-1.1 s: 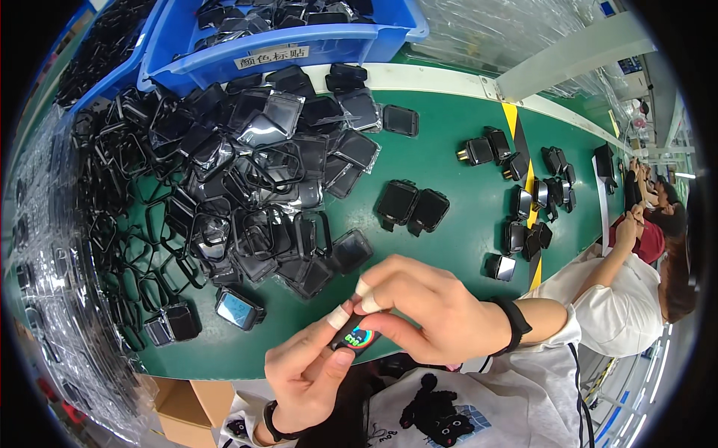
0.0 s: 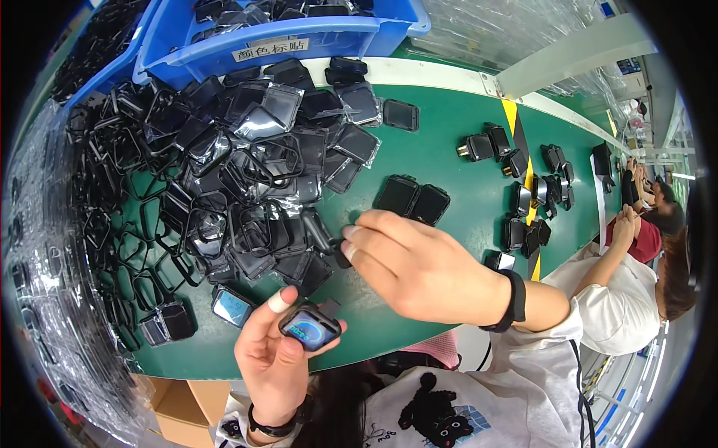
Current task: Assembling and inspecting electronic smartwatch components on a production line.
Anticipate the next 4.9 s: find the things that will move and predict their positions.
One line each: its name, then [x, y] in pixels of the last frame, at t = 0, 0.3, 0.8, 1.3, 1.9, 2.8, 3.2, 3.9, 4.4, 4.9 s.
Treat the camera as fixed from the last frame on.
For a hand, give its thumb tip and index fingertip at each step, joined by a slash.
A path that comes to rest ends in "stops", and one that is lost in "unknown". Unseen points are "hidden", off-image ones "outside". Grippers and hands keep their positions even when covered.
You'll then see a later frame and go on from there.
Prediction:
black smartwatch body: [310, 328] [321, 312] [373, 313] [387, 309] [388, 334] [181, 290] [185, 296] stops
black smartwatch body: [233, 307] [233, 307] [233, 307] [233, 307] [233, 307] [269, 323] [293, 326] [328, 324] [324, 328] [339, 323]
black smartwatch body: [430, 205] [430, 205] [430, 205] [430, 205] [430, 205] [434, 221] [321, 260] [260, 321] stops
dark watch screen cover: [343, 253] [414, 317] [406, 325] [390, 310] [391, 333] hidden hidden hidden hidden hidden
dark watch screen cover: [357, 143] [357, 143] [357, 143] [357, 143] [357, 143] [357, 143] [357, 143] [357, 143] [347, 149] [364, 179]
left hand: [291, 344]/[287, 287] [333, 331]/[284, 253] [394, 333]/[340, 288] [370, 332]/[342, 275] [374, 332]/[359, 311] [245, 321]/[226, 293] [285, 347]/[279, 285] [326, 349]/[302, 296] [308, 340]/[298, 318] [336, 330]/[305, 298]
right hand: [379, 274]/[356, 248] [430, 293]/[405, 294] [405, 333]/[414, 300] [401, 330]/[411, 303] [389, 353]/[392, 314] [426, 250]/[434, 204] [327, 272]/[325, 238] [344, 312]/[341, 281] [358, 158]/[337, 128] [401, 175]/[395, 164]

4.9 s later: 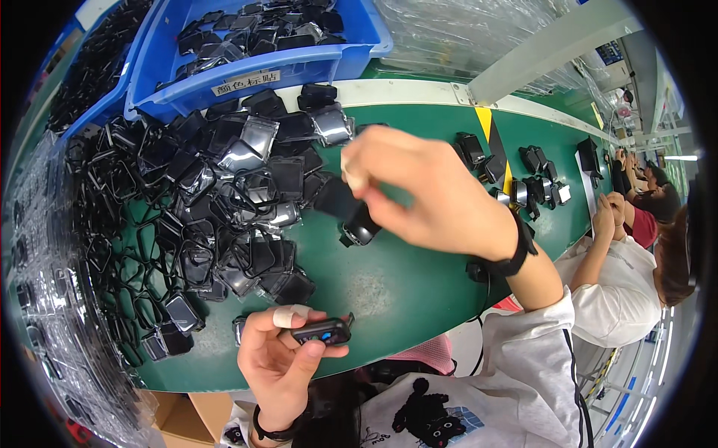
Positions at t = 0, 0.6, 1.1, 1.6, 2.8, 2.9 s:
black smartwatch body: [321, 333] [342, 323] [349, 310] [356, 333] [306, 317] [292, 330]
dark watch screen cover: [337, 199] [355, 309] [345, 308] [355, 330] [314, 310] [301, 323]
left hand: [319, 339]/[291, 311] [337, 337]/[312, 299] [353, 342]/[320, 290] [359, 340]/[331, 317] [292, 339]/[248, 304] [279, 345]/[258, 305]
right hand: [374, 192]/[365, 183] [400, 300]/[424, 310] [370, 320]/[364, 297] [366, 343]/[356, 312] [342, 330]/[303, 287] [332, 325]/[294, 284]

